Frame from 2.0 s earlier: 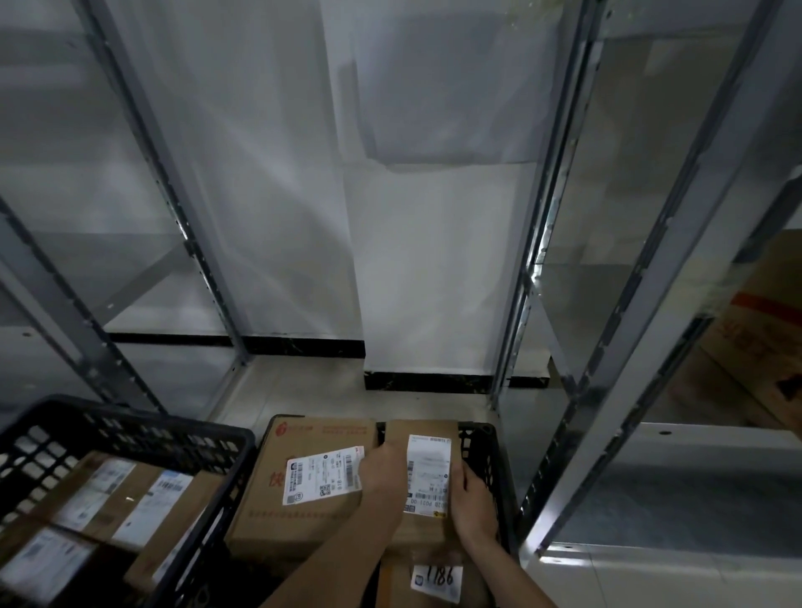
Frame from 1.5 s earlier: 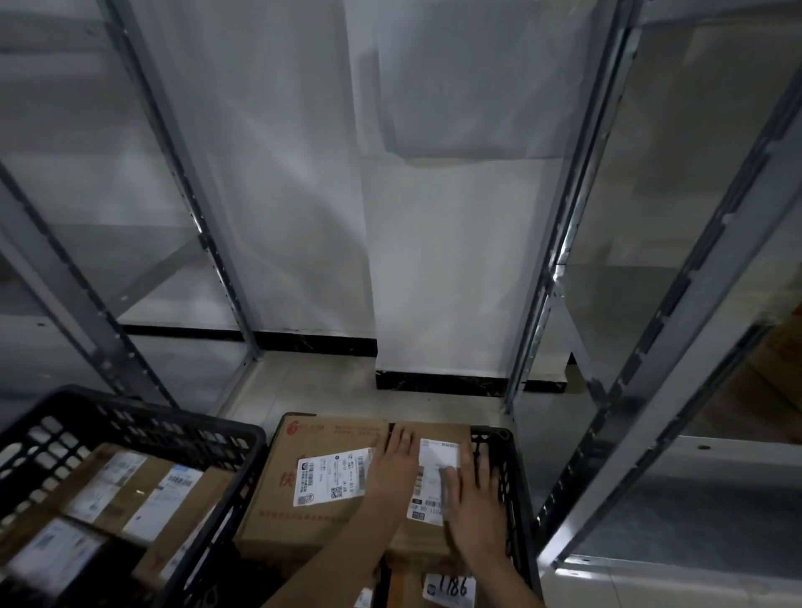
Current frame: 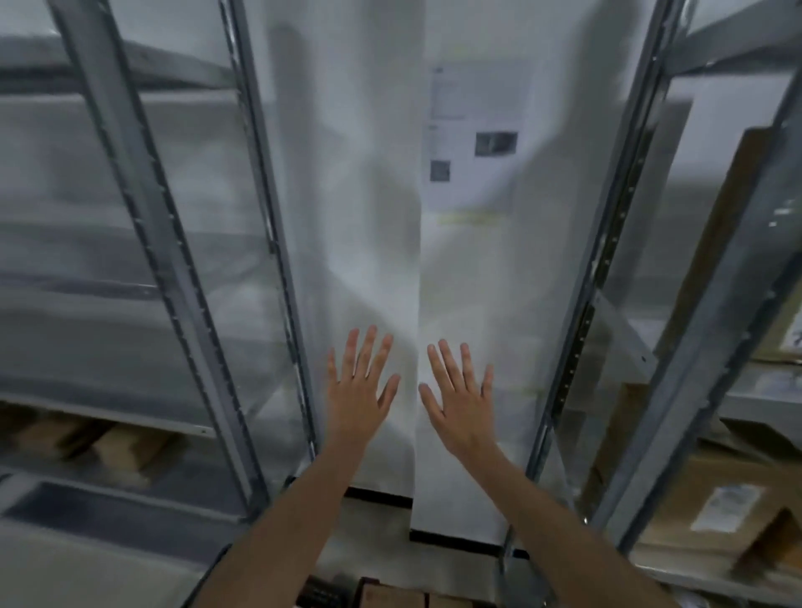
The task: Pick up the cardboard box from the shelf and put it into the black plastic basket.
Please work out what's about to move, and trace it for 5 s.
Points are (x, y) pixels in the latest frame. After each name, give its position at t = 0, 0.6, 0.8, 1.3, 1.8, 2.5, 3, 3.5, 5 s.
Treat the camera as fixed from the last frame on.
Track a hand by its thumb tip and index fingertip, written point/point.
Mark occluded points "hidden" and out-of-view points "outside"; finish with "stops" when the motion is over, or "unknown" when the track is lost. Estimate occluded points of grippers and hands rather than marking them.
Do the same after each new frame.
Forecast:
left hand: (391, 374)/(377, 335) (85, 304)/(59, 256) outside outside outside outside outside outside outside
right hand: (427, 385)/(438, 348) (147, 323)/(165, 270) outside/(14, 271) outside outside outside outside outside outside

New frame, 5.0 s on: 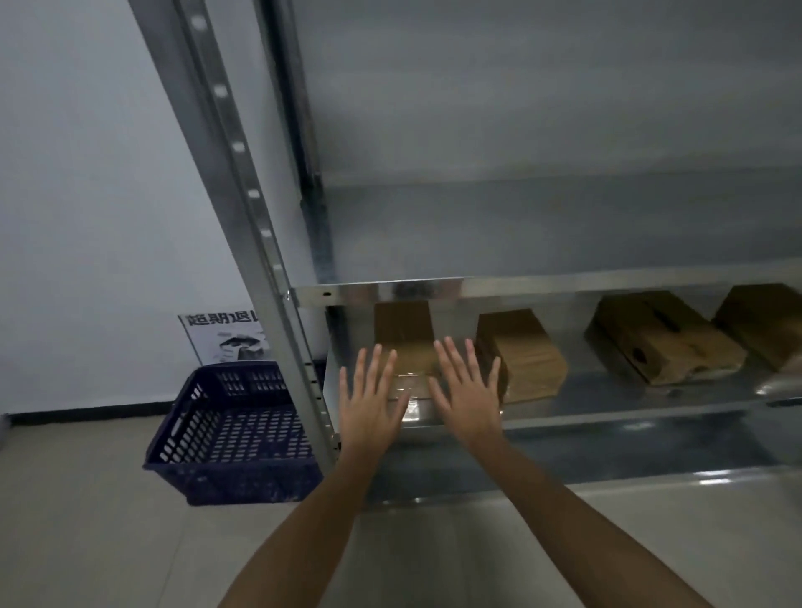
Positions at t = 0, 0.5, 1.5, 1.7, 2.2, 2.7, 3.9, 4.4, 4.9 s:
taped cardboard box with crosswise purple-logo label: (405, 345) (405, 345) (411, 361) (412, 362) (436, 392) (478, 430) outside hidden hidden
left hand: (406, 388)/(387, 357) (372, 347)/(367, 345) (390, 357)/(398, 356) (390, 360)/(392, 355) (407, 387)/(408, 389) (450, 449)/(414, 422) outside unknown
right hand: (430, 379)/(440, 342) (448, 349)/(455, 337) (436, 357)/(425, 363) (439, 362)/(430, 361) (472, 395)/(461, 393) (551, 456)/(514, 446) outside unknown

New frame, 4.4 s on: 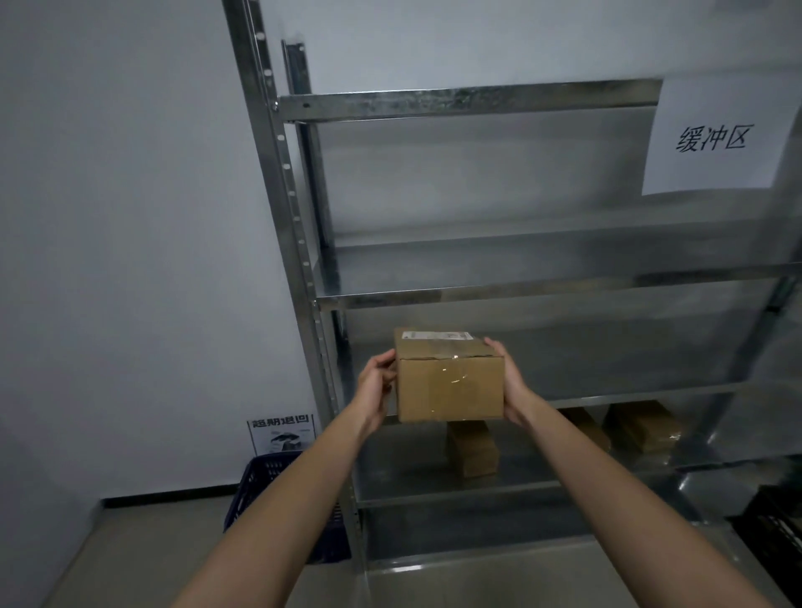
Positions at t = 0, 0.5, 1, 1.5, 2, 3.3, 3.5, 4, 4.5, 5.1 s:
taped cardboard box with crosswise purple-logo label: (449, 375) (433, 345) (467, 328) (663, 351) outside outside outside outside outside outside
left hand: (393, 374)/(400, 357) (384, 327)/(391, 316) (412, 315)/(420, 301) (599, 331)/(603, 314) outside outside outside outside outside outside
right hand: (487, 343)/(463, 357) (479, 330)/(472, 313) (509, 315)/(498, 305) (725, 351)/(706, 331) outside outside outside outside outside outside

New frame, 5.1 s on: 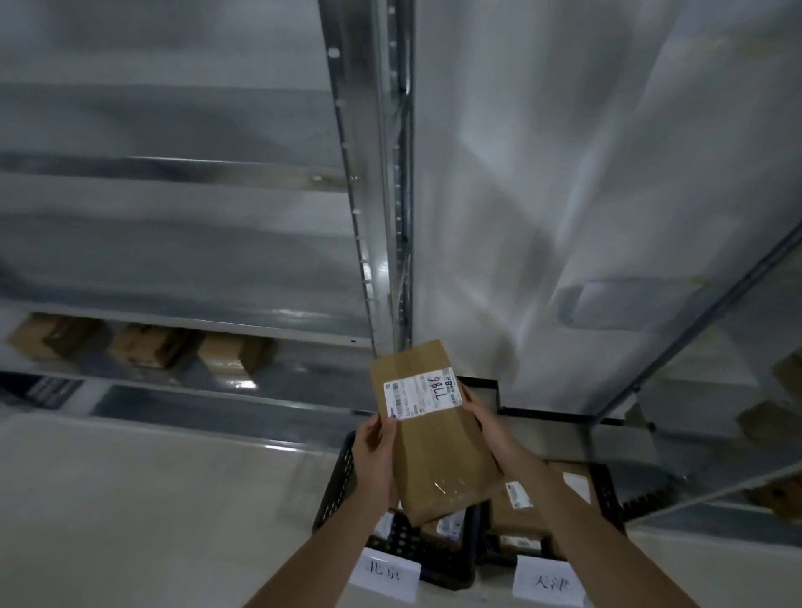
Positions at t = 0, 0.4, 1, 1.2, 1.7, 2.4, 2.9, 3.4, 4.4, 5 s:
taped cardboard box with crosswise purple-logo label: (434, 431) (402, 453) (384, 496) (382, 494) (387, 489) (385, 481) (355, 479) hidden hidden hidden
left hand: (395, 421)/(390, 419) (386, 445)/(369, 456) (370, 487)/(358, 503) (370, 483)/(357, 498) (376, 481)/(346, 473) (373, 473)/(368, 453) (285, 388)/(270, 361) outside outside outside
right hand: (448, 404)/(443, 388) (409, 420)/(403, 410) (383, 463)/(376, 461) (381, 463)/(376, 456) (384, 477)/(382, 454) (383, 482)/(390, 462) (308, 396)/(307, 366) (31, 236)/(21, 161) outside outside

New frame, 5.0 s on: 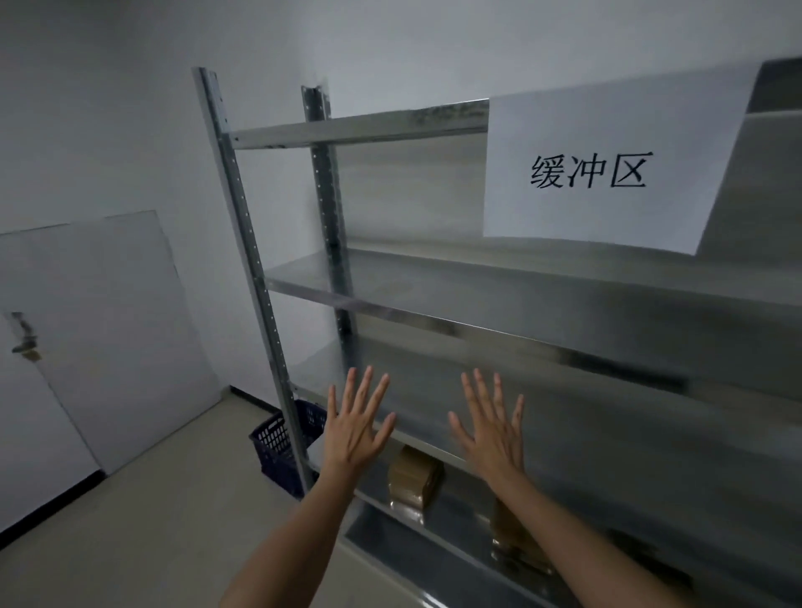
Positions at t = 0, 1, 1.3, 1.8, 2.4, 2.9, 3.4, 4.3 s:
small cardboard box with yellow-logo label marked 7786: (415, 476) (415, 476) (415, 476) (415, 476) (415, 476) (413, 476) (401, 491) (324, 422)
left hand: (394, 412)/(381, 378) (346, 377)/(352, 351) (348, 404)/(357, 379) (372, 475)/(382, 452) (392, 452)/(399, 455) (396, 457)/(408, 472) (385, 466)/(397, 484) (306, 400)/(291, 414)
right hand: (454, 410)/(471, 376) (384, 383)/(408, 364) (373, 407)/(400, 395) (382, 474)/(399, 454) (434, 477)/(436, 478) (431, 476)/(421, 477) (417, 491)/(408, 488) (350, 422)/(350, 424)

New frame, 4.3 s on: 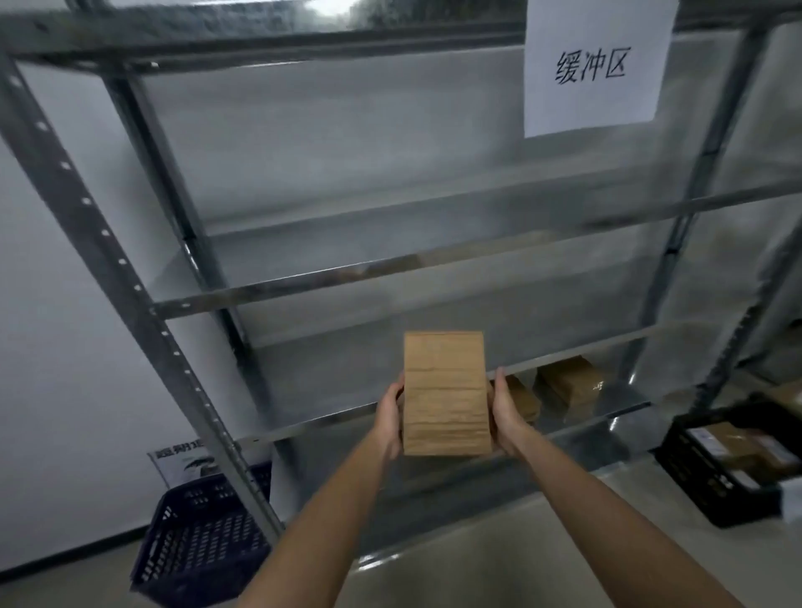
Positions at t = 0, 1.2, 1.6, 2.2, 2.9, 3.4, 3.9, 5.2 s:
small cardboard box with yellow-logo label marked 7786: (446, 394) (575, 273) (655, 262) outside outside outside outside outside
left hand: (410, 388)/(429, 404) (515, 245)/(520, 246) (603, 237)/(599, 245) (774, 197)/(765, 207) outside outside outside outside
right hand: (499, 362)/(464, 379) (617, 258)/(592, 237) (699, 231)/(663, 236) outside outside outside outside outside

